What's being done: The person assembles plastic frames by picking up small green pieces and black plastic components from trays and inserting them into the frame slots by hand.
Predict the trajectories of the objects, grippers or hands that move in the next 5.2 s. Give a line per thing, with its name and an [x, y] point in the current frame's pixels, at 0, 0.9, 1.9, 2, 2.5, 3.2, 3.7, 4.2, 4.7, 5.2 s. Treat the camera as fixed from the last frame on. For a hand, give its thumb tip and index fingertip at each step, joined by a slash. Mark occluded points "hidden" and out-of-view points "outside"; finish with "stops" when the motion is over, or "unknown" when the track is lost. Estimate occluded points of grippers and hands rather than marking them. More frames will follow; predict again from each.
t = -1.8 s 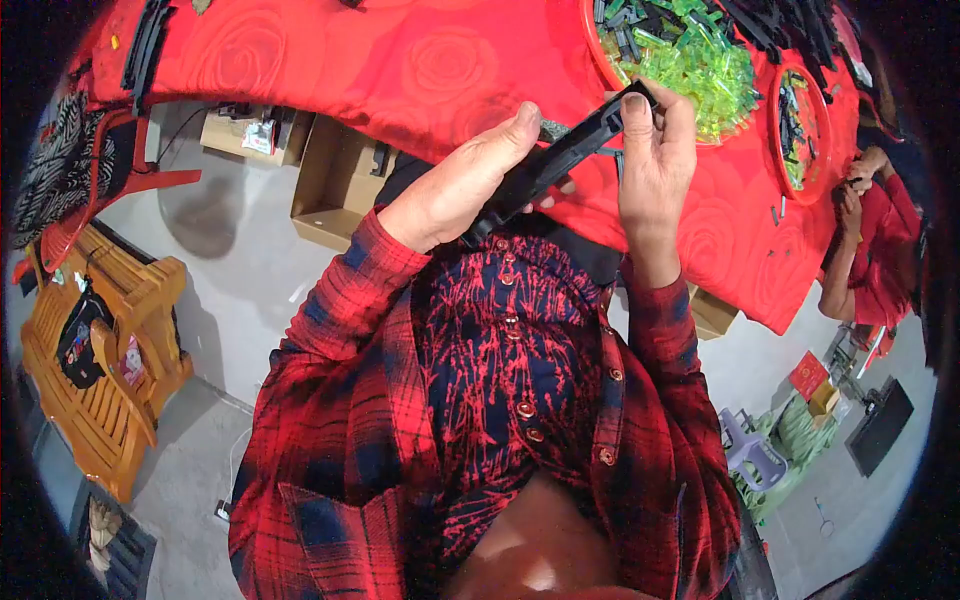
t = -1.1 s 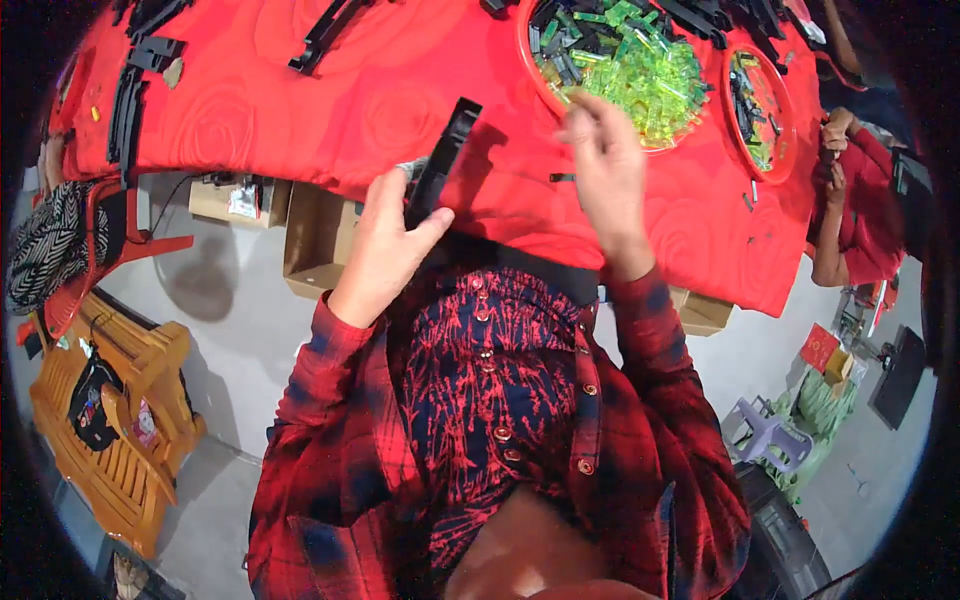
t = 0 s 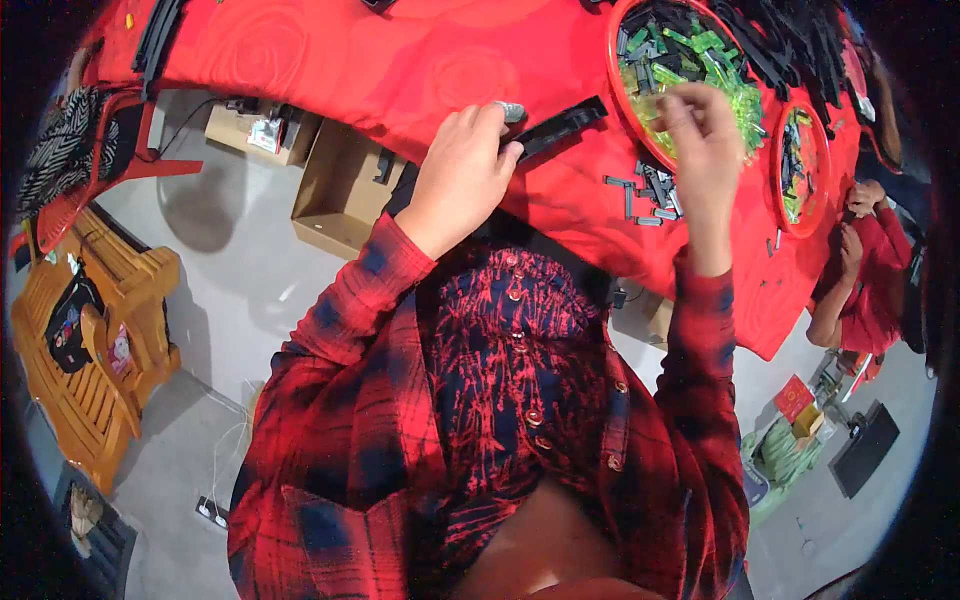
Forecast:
long black plastic frame: [518, 150] [527, 148] [527, 145] [527, 144] [528, 144] [528, 145] [527, 147] [520, 152] [519, 148] [549, 149]
small translucent green piece: [651, 102] [548, 140] [551, 133] [551, 133] [554, 131] [555, 132] [555, 131] [622, 141] [669, 162] [587, 145]
left hand: [515, 147]/[510, 117] [527, 142]/[507, 116] [528, 141]/[507, 117] [529, 141]/[508, 117] [530, 141]/[508, 117] [529, 143]/[509, 117] [528, 142]/[509, 116] [506, 128]/[534, 101] [506, 159]/[534, 142] [537, 172]/[542, 125]
right hand: [668, 96]/[672, 93] [558, 138]/[561, 130] [558, 135]/[564, 126] [558, 135]/[564, 126] [556, 135]/[560, 118] [552, 135]/[560, 124] [548, 133]/[555, 124] [636, 144]/[642, 134] [685, 167]/[689, 154] [590, 148]/[602, 138]

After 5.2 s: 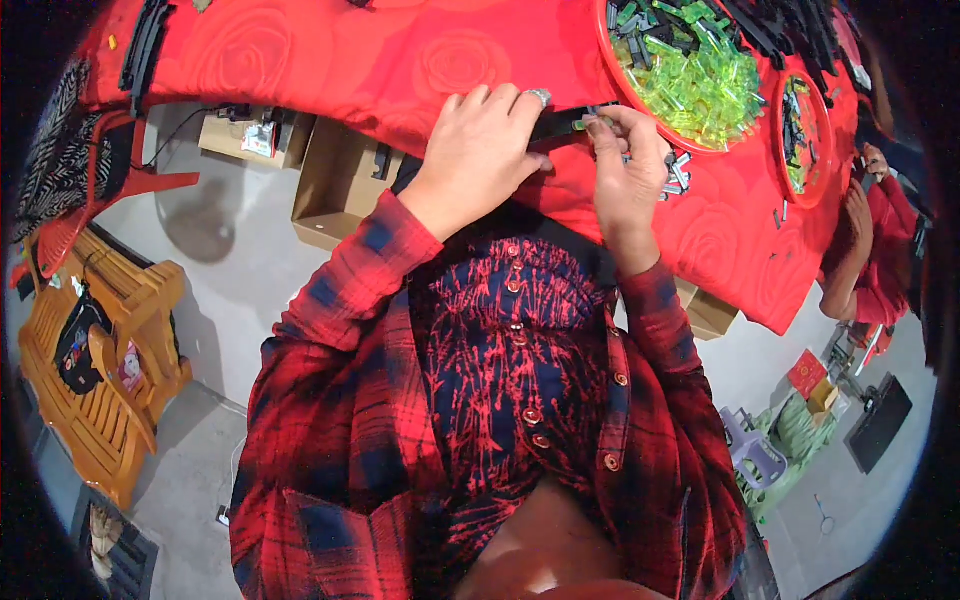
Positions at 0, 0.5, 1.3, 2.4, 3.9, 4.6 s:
long black plastic frame: [546, 129] [532, 129] [533, 133] [530, 124] [521, 139] [540, 164]
small translucent green piece: [585, 123] [567, 118] [567, 121] [563, 110] [617, 86] hidden
left hand: [536, 153]/[537, 106] [521, 155]/[495, 119] [523, 153]/[501, 124] [525, 146]/[499, 120] [516, 162]/[489, 133] [538, 201]/[530, 158]
right hand: [588, 125]/[600, 115] [566, 121]/[575, 110] [559, 119]/[573, 114] [560, 110]/[570, 101] [608, 105]/[615, 89] [646, 96]/[665, 78]

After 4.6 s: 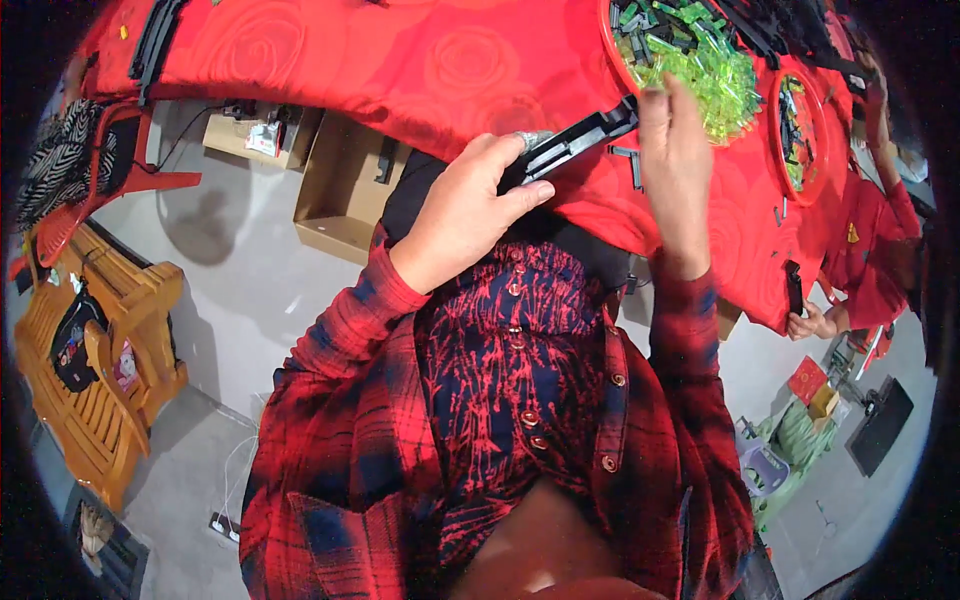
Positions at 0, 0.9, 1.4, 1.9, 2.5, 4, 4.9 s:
long black plastic frame: [549, 156] [560, 173] [557, 183] [563, 195] [541, 176] [539, 162] [549, 161]
left hand: [547, 191]/[539, 150] [552, 187]/[558, 190] [554, 189]/[564, 195] [537, 162]/[576, 193] [518, 147]/[562, 164] [517, 152]/[543, 151] [532, 149]/[553, 147]
right hand: [651, 90]/[668, 74] [584, 130]/[596, 114] [581, 139]/[598, 122] [618, 117]/[613, 110] [617, 131]/[628, 101] unknown

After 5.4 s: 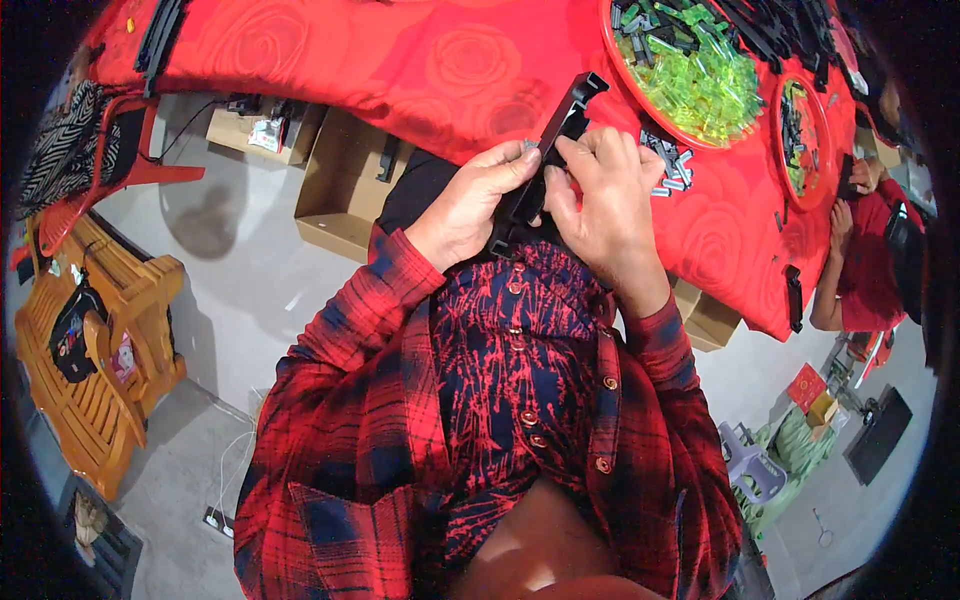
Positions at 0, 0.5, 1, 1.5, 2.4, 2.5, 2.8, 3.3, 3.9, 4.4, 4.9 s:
long black plastic frame: [543, 162] [550, 148] [556, 132] [567, 144] [545, 88] [558, 103] [574, 121] [570, 126] [565, 131] [566, 140] [576, 147]
small translucent green piece: hidden hidden hidden hidden [622, 147] [617, 144] [602, 135] [576, 122] [581, 135] [652, 97] hidden
left hand: [525, 152]/[550, 149] [540, 134]/[559, 142] [537, 112]/[572, 126] [555, 122]/[577, 136] [531, 80]/[560, 93] [532, 84]/[565, 106] [557, 101]/[581, 112] [540, 94]/[578, 119] [566, 148]/[568, 136] [562, 146]/[546, 147] [577, 154]/[570, 166]
right hand: [550, 178]/[562, 144] [562, 169]/[567, 139] [611, 139]/[607, 108] [618, 130]/[626, 66] [618, 151]/[628, 131] [620, 134]/[628, 101] [598, 132]/[596, 102] [582, 162]/[585, 133] [591, 143]/[591, 124] [634, 125]/[657, 101] [622, 105]/[631, 84]

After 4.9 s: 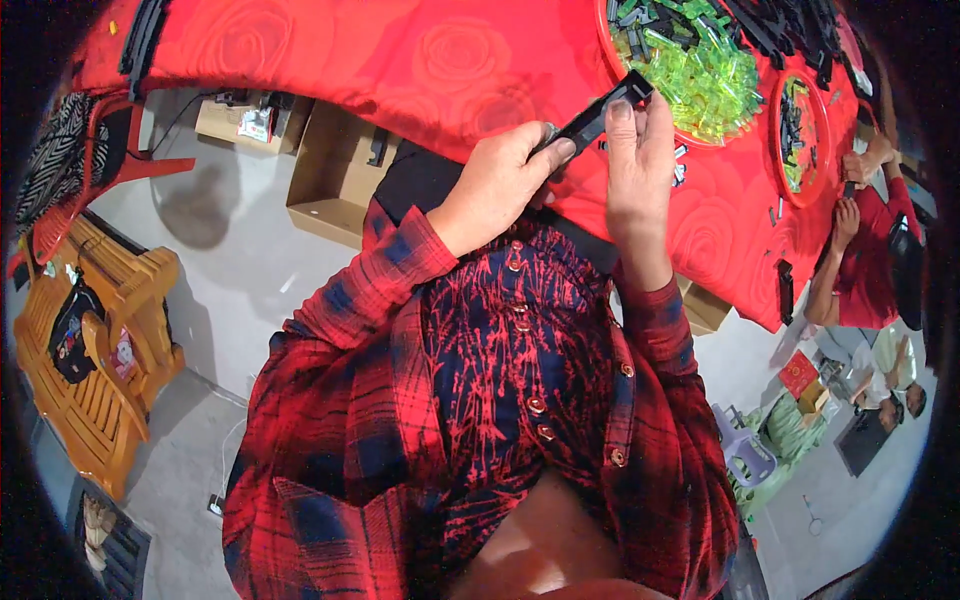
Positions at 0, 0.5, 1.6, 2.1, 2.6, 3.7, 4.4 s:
long black plastic frame: [567, 142] [564, 156] [535, 123] [521, 117] [524, 120] stops
small translucent green piece: hidden hidden hidden [683, 56] [570, 106] [551, 112] [555, 110]
left hand: [568, 149]/[561, 160] [563, 158]/[550, 167] [564, 155]/[531, 106] [522, 134]/[517, 96] [519, 137]/[517, 101] stops
right hand: [615, 102]/[626, 79] [607, 128]/[629, 103] [686, 71]/[703, 65] [677, 57]/[695, 63] [585, 102]/[583, 88] [560, 113]/[562, 100] [561, 117]/[563, 101]

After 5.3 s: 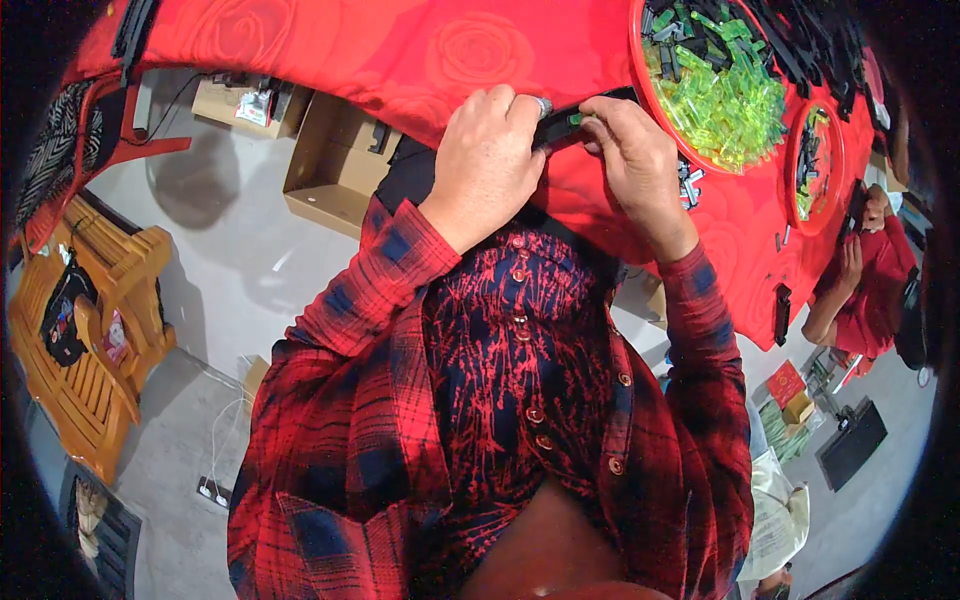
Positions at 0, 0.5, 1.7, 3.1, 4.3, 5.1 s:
long black plastic frame: [547, 129] [548, 130] [552, 127] [549, 135] [552, 144] [543, 160]
small translucent green piece: [576, 118] [573, 121] hidden [631, 111] [606, 140] hidden
left hand: [535, 148]/[533, 113] [533, 148]/[535, 113] [532, 146]/[533, 115] [536, 146]/[552, 117] [551, 155]/[549, 127] [540, 163]/[523, 126]
right hand: [586, 125]/[586, 110] [587, 133]/[580, 114] [586, 117]/[593, 113] [639, 112]/[654, 105] [619, 142]/[620, 127] unknown

